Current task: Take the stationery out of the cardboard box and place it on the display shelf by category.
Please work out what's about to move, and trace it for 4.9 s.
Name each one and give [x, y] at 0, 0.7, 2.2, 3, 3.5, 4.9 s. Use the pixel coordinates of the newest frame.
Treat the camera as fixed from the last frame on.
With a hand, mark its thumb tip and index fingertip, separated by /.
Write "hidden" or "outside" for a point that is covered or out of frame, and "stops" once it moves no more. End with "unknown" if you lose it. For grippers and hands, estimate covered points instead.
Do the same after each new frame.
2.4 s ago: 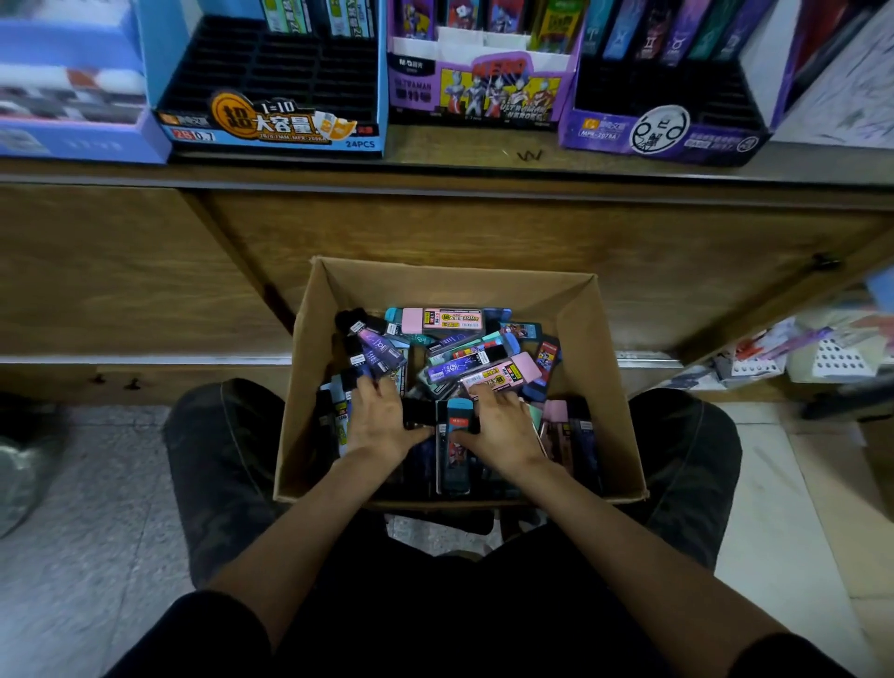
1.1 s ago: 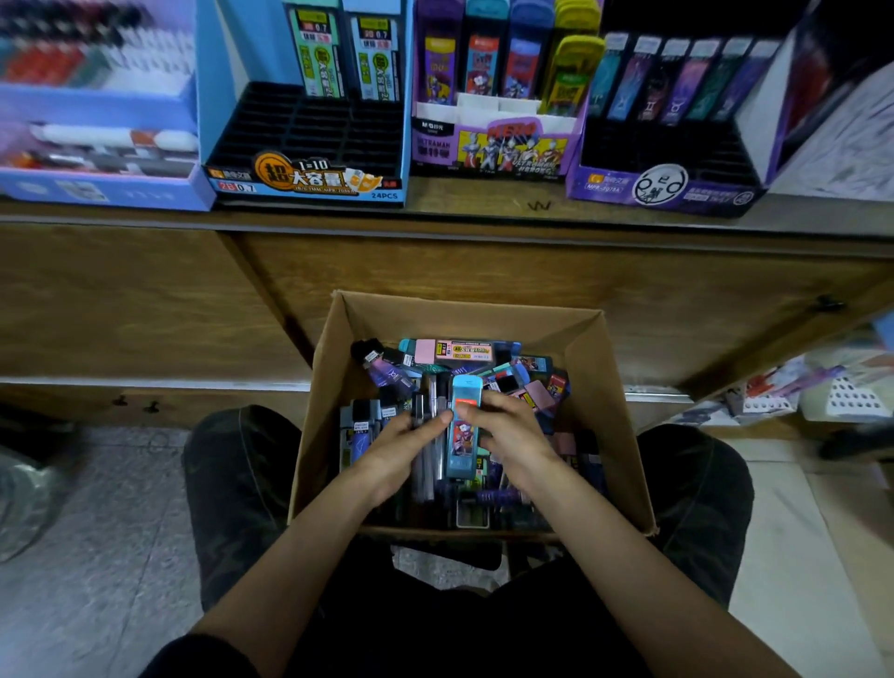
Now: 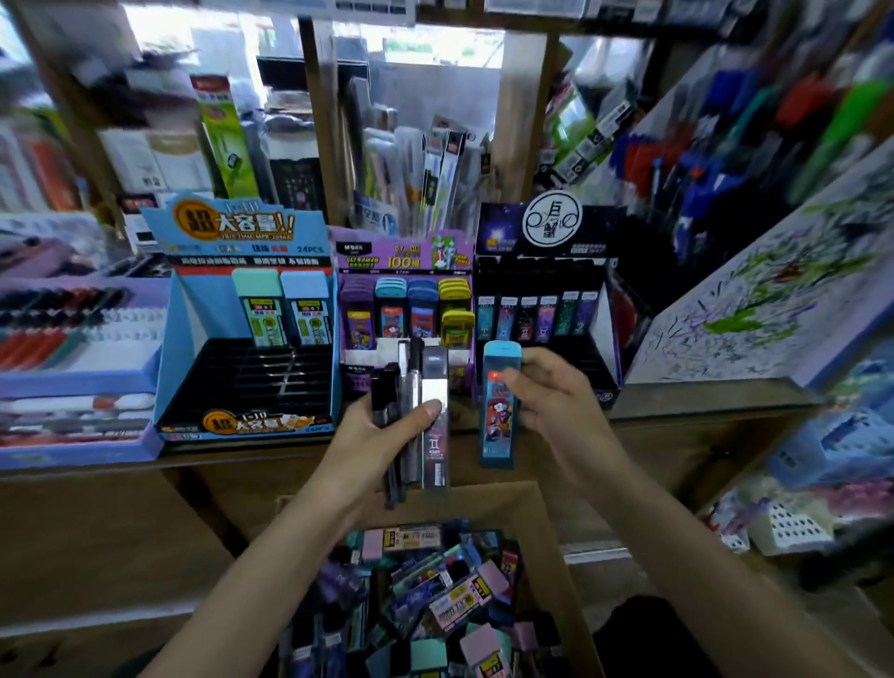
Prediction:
teal cartoon lead case: [499, 403] [389, 299] [391, 312] stops
slim dark pink zodiac lead case: [434, 417] hidden [567, 296] [571, 313] hidden [569, 315]
slim purple zodiac lead case: hidden [301, 394] [408, 372] [452, 374] [478, 376] [590, 309]
left hand: [436, 405]/[437, 392] [298, 384]/[302, 366] [413, 362]/[426, 353] [457, 363]/[469, 356] [484, 363]/[490, 354] [464, 365]/[477, 356]
right hand: [504, 370]/[493, 364] [393, 279]/[395, 264] [577, 249]/[583, 249] [577, 287]/[577, 278] [515, 299]/[509, 299] [603, 272]/[602, 260]

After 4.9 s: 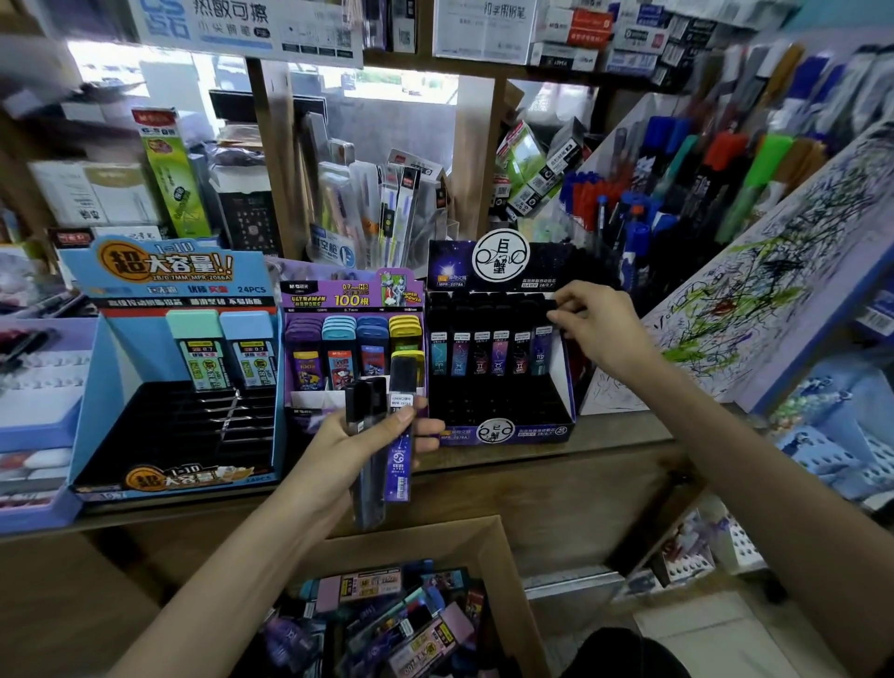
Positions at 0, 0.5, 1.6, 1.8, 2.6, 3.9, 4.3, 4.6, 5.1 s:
slim violet zodiac lead case: [401, 431] [402, 434] [457, 339] [456, 343] hidden [440, 358] stops
slim teal zodiac lead case: hidden hidden [296, 463] [308, 461] [329, 442] [479, 342] [464, 352] stops
slim blue zodiac lead case: hidden hidden hidden hidden [307, 462] [358, 427] [352, 431] [355, 435] [377, 418]
left hand: [409, 412]/[425, 400] [412, 413]/[421, 398] [343, 407]/[343, 433] [336, 427]/[324, 423] [330, 405]/[352, 402] [371, 391]/[382, 381] [370, 392]/[383, 389] [372, 396]/[377, 394] [381, 384]/[387, 383]
right hand: [553, 310]/[551, 297] [560, 311]/[556, 305] [469, 289]/[467, 292] [461, 308]/[461, 305] [443, 327]/[457, 343] [491, 309]/[487, 299] [471, 321]/[463, 307] [465, 328]/[472, 319] [471, 324]/[473, 310]

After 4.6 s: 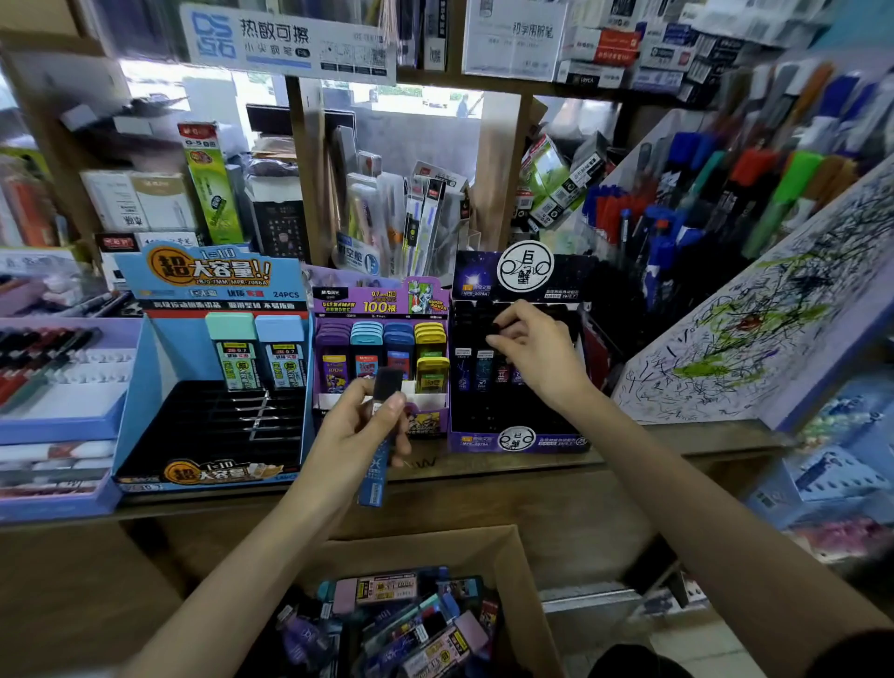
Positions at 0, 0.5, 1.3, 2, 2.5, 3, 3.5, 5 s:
slim blue zodiac lead case: [380, 438] [401, 423] [529, 344] [506, 365] stops
left hand: [401, 399]/[404, 398] [408, 389]/[415, 387] [432, 420]/[431, 392] [424, 424]/[429, 393] [401, 600]/[411, 573] outside outside outside
right hand: [489, 336]/[495, 327] [495, 332]/[498, 319] [545, 306]/[547, 298] [513, 333]/[516, 321] [535, 489]/[531, 477] outside/[541, 633] outside/[548, 646] outside

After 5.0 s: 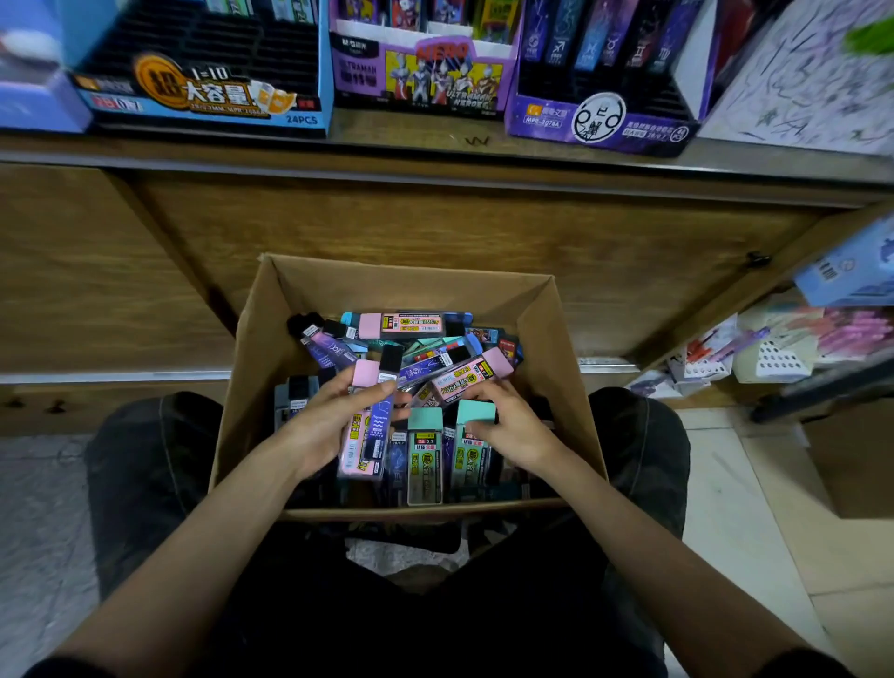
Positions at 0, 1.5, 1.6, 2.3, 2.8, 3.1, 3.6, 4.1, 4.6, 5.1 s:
wide pink-capped lead case: [362, 422] [367, 321] [349, 289] outside outside outside [14, 41] outside [38, 88] [40, 36]
slim indigo zodiac lead case: [380, 410] [362, 230] [342, 188] outside outside outside outside outside outside outside
wide mint-capped lead case: [471, 447] [444, 249] [443, 213] outside outside outside outside outside outside outside
wide mint-capped lead case: hidden [404, 251] [391, 222] [37, 52] [29, 51] [47, 34] outside outside outside outside
left hand: [395, 387]/[400, 372] [408, 205]/[419, 210] [394, 168]/[404, 168] outside outside outside outside outside outside outside
right hand: [465, 423]/[460, 397] [465, 212]/[451, 210] [464, 171]/[452, 168] outside outside outside outside outside outside outside

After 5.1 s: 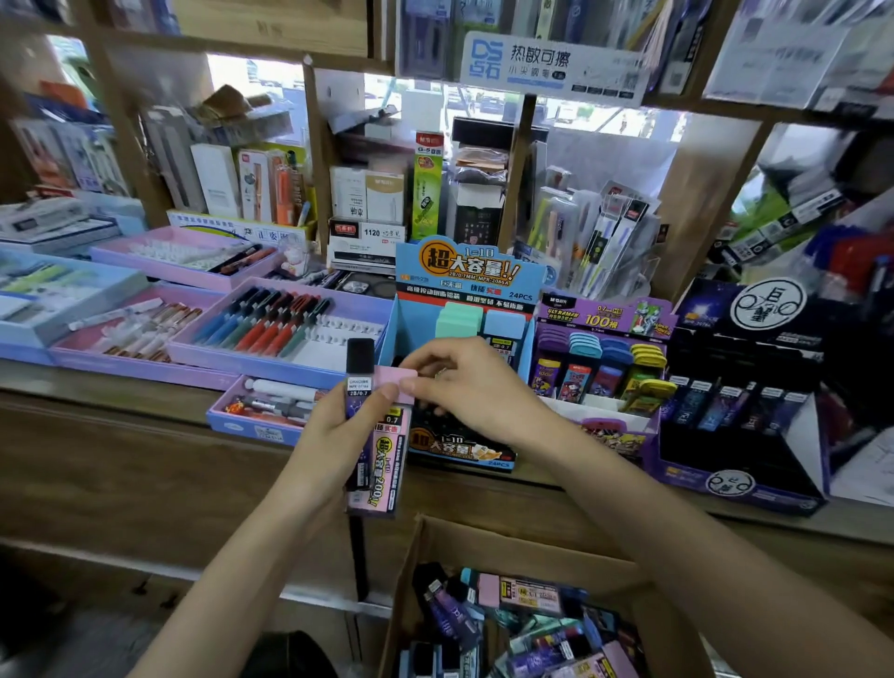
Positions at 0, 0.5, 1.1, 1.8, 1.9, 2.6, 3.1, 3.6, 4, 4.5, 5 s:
wide pink-capped lead case: [386, 443] [427, 301] [416, 323] [413, 335] stops
slim indigo zodiac lead case: [359, 414] [294, 421] [321, 431] [337, 431] [353, 428] [618, 404] [762, 400] [733, 409] [745, 411] stops
left hand: [390, 383]/[401, 389] [322, 384]/[310, 411] [318, 386]/[330, 414] [338, 389]/[351, 410] [356, 386]/[368, 408] [600, 406]/[613, 404] [597, 442]/[592, 407] [597, 437]/[595, 404] [608, 566]/[612, 549] [554, 657]/[531, 623] [551, 662]/[521, 618]
right hand: [401, 381]/[397, 375] [450, 270]/[448, 263] [427, 296]/[424, 285] [431, 296]/[432, 293] [437, 295]/[430, 292] [656, 374]/[660, 373] [790, 371]/[789, 362] [761, 379]/[761, 374] [760, 503]/[750, 497] outside outside

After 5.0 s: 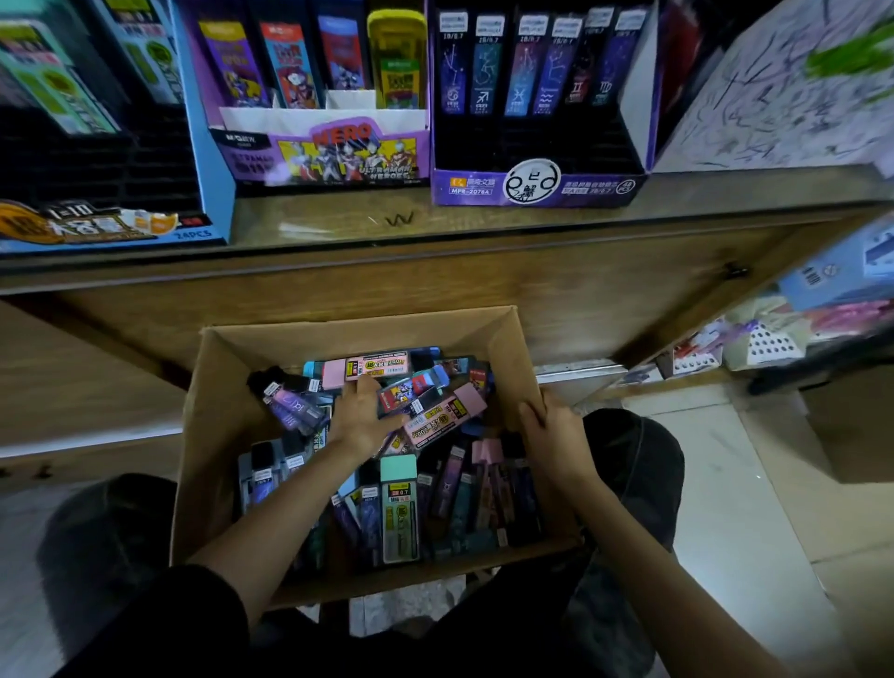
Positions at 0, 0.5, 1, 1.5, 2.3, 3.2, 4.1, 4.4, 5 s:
slim purple zodiac lead case: [401, 409] [410, 403] [403, 370] [392, 259] [635, 22] [602, 56] outside hidden hidden
blue cartoon lead case: [412, 387] [418, 384] [413, 327] [378, 205] [361, 122] [376, 119] outside outside outside
wide mint-capped lead case: hidden hidden [384, 380] [356, 201] [350, 167] [365, 171] [226, 141] [162, 160] [155, 168]
left hand: [405, 417]/[375, 390] [411, 411]/[405, 400] [410, 365]/[417, 354] [362, 249]/[383, 247] [346, 161]/[369, 153] [359, 159]/[380, 150] [227, 139]/[257, 143] [168, 163]/[189, 160] [153, 172]/[168, 161]
right hand: [523, 402]/[528, 411] [525, 399]/[535, 385] [408, 342]/[426, 323] [419, 219]/[430, 210] [620, 1]/outside [607, 33]/[604, 47] outside outside outside

